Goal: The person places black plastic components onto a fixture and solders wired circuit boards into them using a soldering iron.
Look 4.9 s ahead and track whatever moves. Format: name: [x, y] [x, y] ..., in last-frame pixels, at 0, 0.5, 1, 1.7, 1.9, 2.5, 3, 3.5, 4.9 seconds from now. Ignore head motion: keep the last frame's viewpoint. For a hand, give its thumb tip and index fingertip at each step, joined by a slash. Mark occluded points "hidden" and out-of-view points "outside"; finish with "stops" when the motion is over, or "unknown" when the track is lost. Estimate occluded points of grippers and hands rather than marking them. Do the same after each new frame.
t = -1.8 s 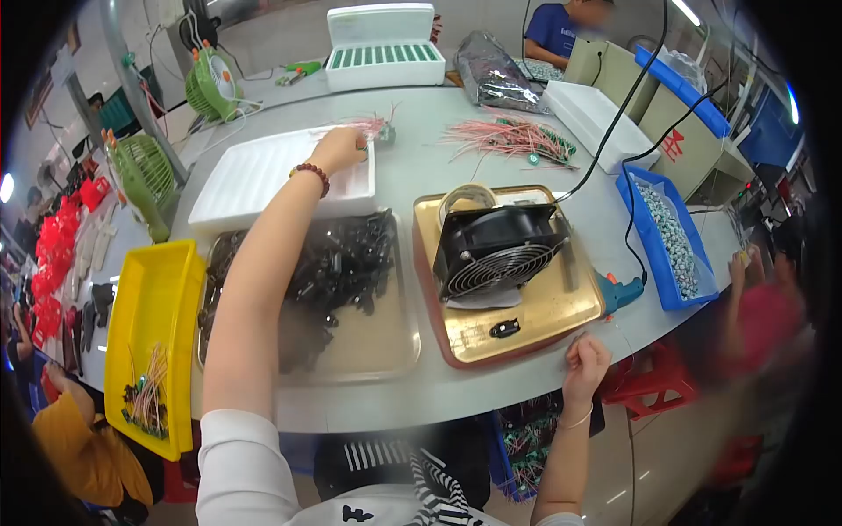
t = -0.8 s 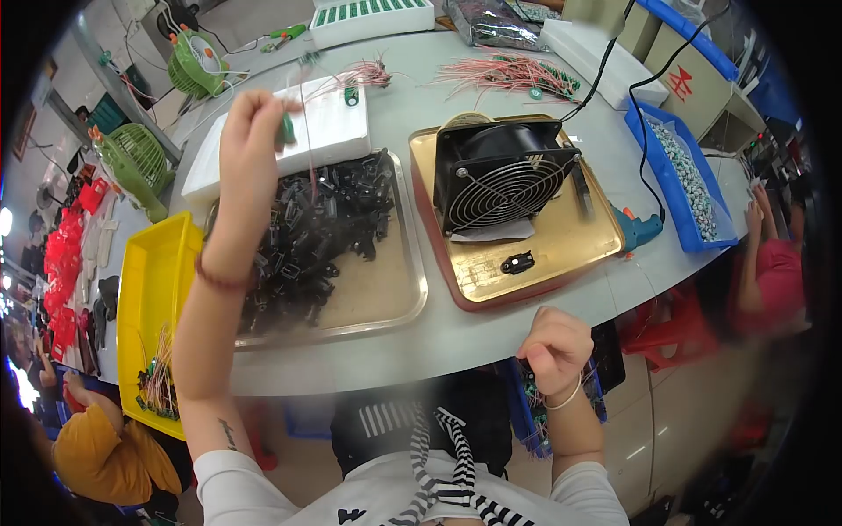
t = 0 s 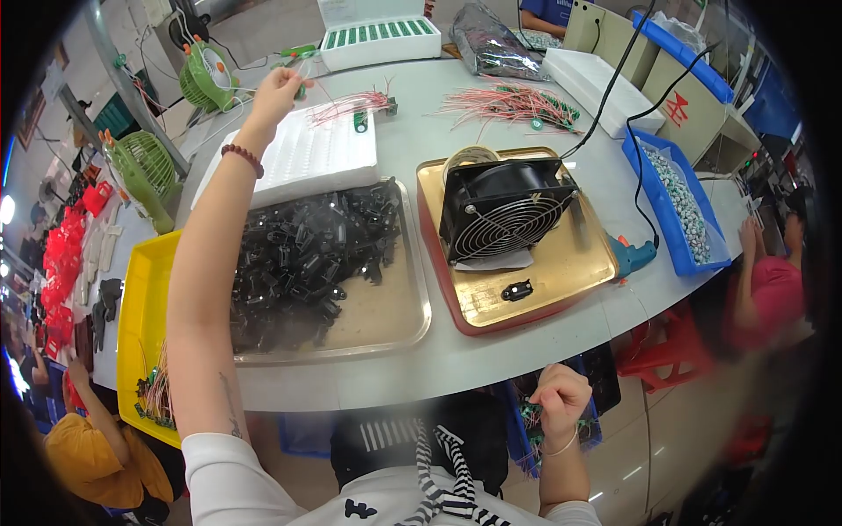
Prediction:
green circuit board with pink wires: [300, 89] [311, 87] [321, 150] stops
left hand: [297, 77]/[298, 81] [303, 73]/[305, 75] [312, 137]/[314, 135] [308, 113]/[309, 110] [307, 102]/[308, 99] [315, 89]/[317, 89] [313, 93]/[318, 89] [319, 90]/[320, 91] [332, 91]/[342, 96]
right hand: [542, 390]/[537, 398] [541, 391]/[534, 399] [536, 382]/[528, 390] [550, 344]/[542, 356] [546, 343]/[540, 354] [542, 339]/[539, 354] [538, 341]/[535, 352] stops

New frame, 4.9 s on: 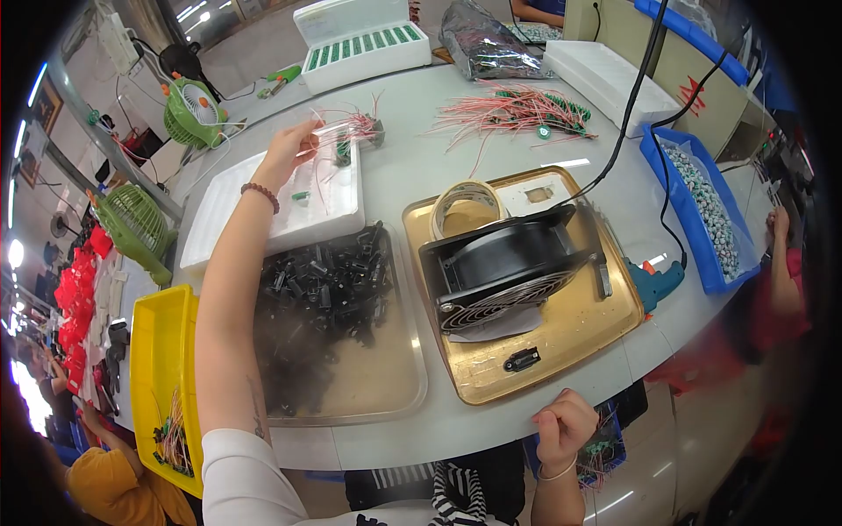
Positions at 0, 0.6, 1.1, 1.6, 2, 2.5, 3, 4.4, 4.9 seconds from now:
left hand: [308, 123]/[321, 127] [306, 129]/[311, 123] [304, 126]/[308, 122] [311, 128]/[318, 126] [306, 126]/[317, 123] [306, 134]/[310, 130] [288, 130]/[289, 124] [300, 116]/[300, 119] [305, 124]/[309, 116]

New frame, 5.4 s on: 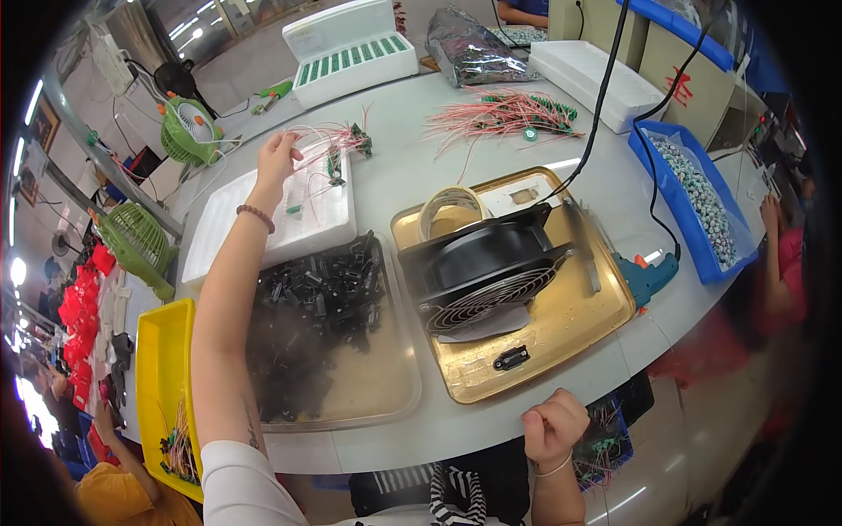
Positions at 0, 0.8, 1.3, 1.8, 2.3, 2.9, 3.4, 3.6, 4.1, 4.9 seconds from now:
left hand: [291, 136]/[296, 137] [310, 159]/[306, 141] [306, 159]/[306, 139] [299, 167]/[305, 143] [297, 168]/[303, 152] [288, 123]/[288, 129] [284, 138]/[303, 135] [284, 143]/[303, 140] [286, 135]/[291, 135] [285, 129]/[288, 131]

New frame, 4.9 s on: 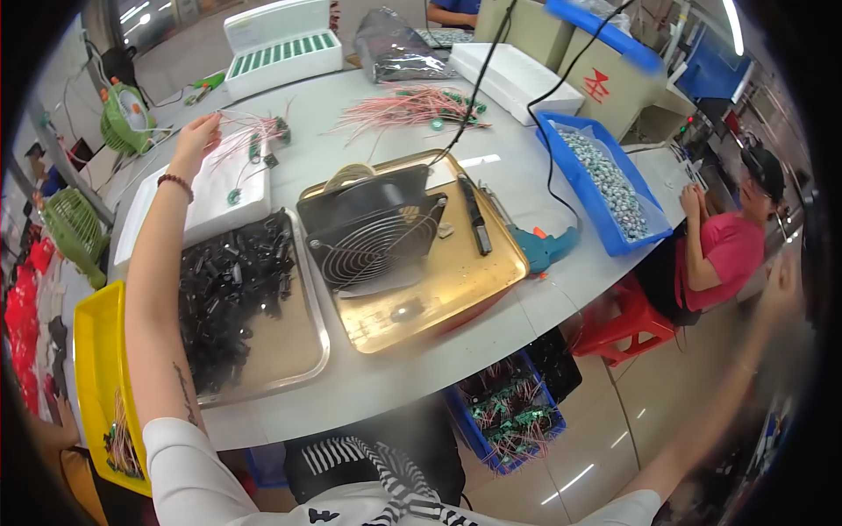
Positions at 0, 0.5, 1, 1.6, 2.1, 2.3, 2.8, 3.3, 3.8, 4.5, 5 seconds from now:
green circuit board with pink wires: [236, 196] [236, 196] [236, 196] [236, 196] [236, 196] [238, 188] [232, 357] [368, 351] [388, 361] [387, 353] [380, 348]
left hand: [215, 116]/[218, 118] [229, 118]/[235, 122] [229, 118]/[236, 121] [215, 127]/[215, 126] [275, 168]/[267, 156] [259, 153]/[249, 147] [205, 343]/[218, 347] [387, 363]/[384, 370] [377, 366]/[374, 362] [375, 365]/[374, 359] [372, 356]/[368, 350]
right hand: [775, 265]/[784, 253] [447, 385]/[434, 384] [429, 356]/[421, 358] [430, 358]/[420, 358] [433, 356]/[422, 355] [434, 352]/[425, 353] [474, 357]/[468, 357] [444, 394]/[440, 366] [399, 369]/[397, 371] [397, 359]/[399, 350] [393, 357]/[395, 347]

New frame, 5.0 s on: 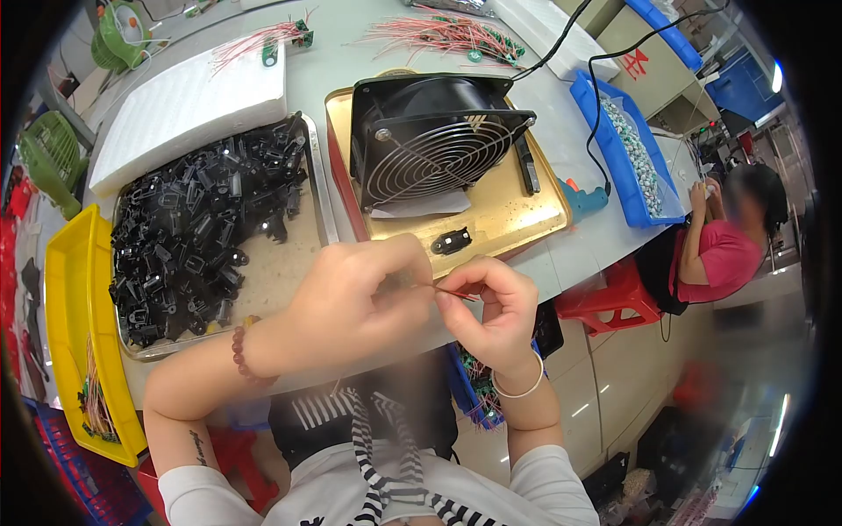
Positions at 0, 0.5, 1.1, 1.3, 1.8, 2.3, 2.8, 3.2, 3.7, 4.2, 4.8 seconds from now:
teal soldering gun: [583, 200] [583, 200] [583, 200] [583, 200] [583, 200] [583, 200] [579, 220] [632, 342] [563, 372] [547, 371] [546, 373]
green circuit board with pink wires: [421, 285] [415, 275] [445, 258] [440, 253] [434, 254] [433, 253] hidden hidden hidden hidden hidden
left hand: [425, 295]/[419, 287] [437, 280]/[431, 273] [439, 271]/[429, 262] [442, 258]/[432, 251] [435, 240]/[431, 236] [443, 241]/[439, 236] [429, 243]/[424, 239] [426, 244]/[421, 239] [428, 242]/[423, 238] [432, 246]/[427, 237] [433, 247]/[426, 238]
right hand: [438, 297]/[444, 285] [451, 291]/[452, 281] [473, 268]/[473, 252] [469, 259]/[470, 247] [558, 276]/[559, 265] [592, 245]/[600, 197] [590, 239]/[587, 202] [601, 356]/[623, 304] [524, 388]/[545, 337] [509, 387]/[524, 346] [504, 384]/[525, 358]

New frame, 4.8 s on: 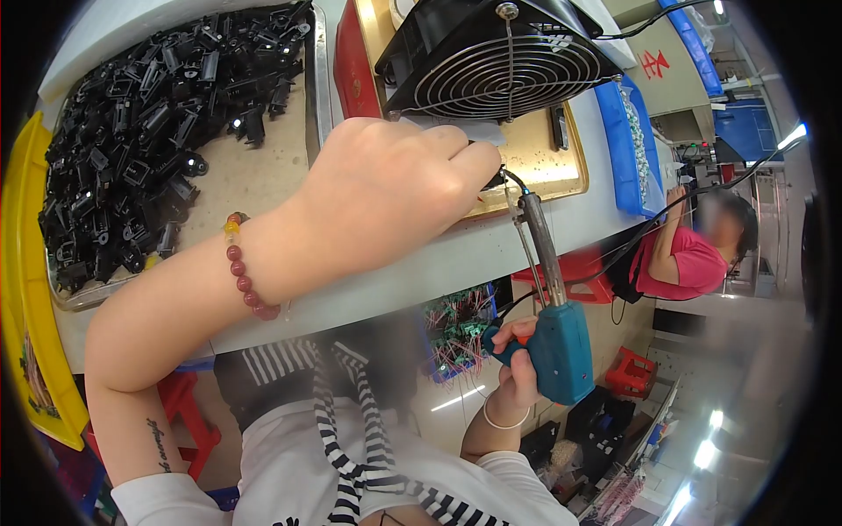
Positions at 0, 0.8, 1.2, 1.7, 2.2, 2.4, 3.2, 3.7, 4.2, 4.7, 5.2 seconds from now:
left hand: [487, 179]/[485, 165] [482, 181]/[482, 167] [476, 181]/[480, 166] [479, 183]/[484, 166] [479, 181]/[483, 164] [481, 180]/[483, 163] [457, 187]/[469, 169] [462, 183]/[463, 178] [467, 180]/[461, 178] [460, 183]/[453, 178] [456, 184]/[448, 179]
right hand: [515, 352]/[532, 324] [506, 354]/[523, 306] [509, 355]/[529, 306] [514, 353]/[534, 308] [522, 356]/[540, 307] [518, 357]/[539, 306] [527, 353]/[548, 304] [521, 361]/[544, 307] [508, 358]/[533, 319] [506, 356]/[523, 323] [506, 353]/[525, 318]

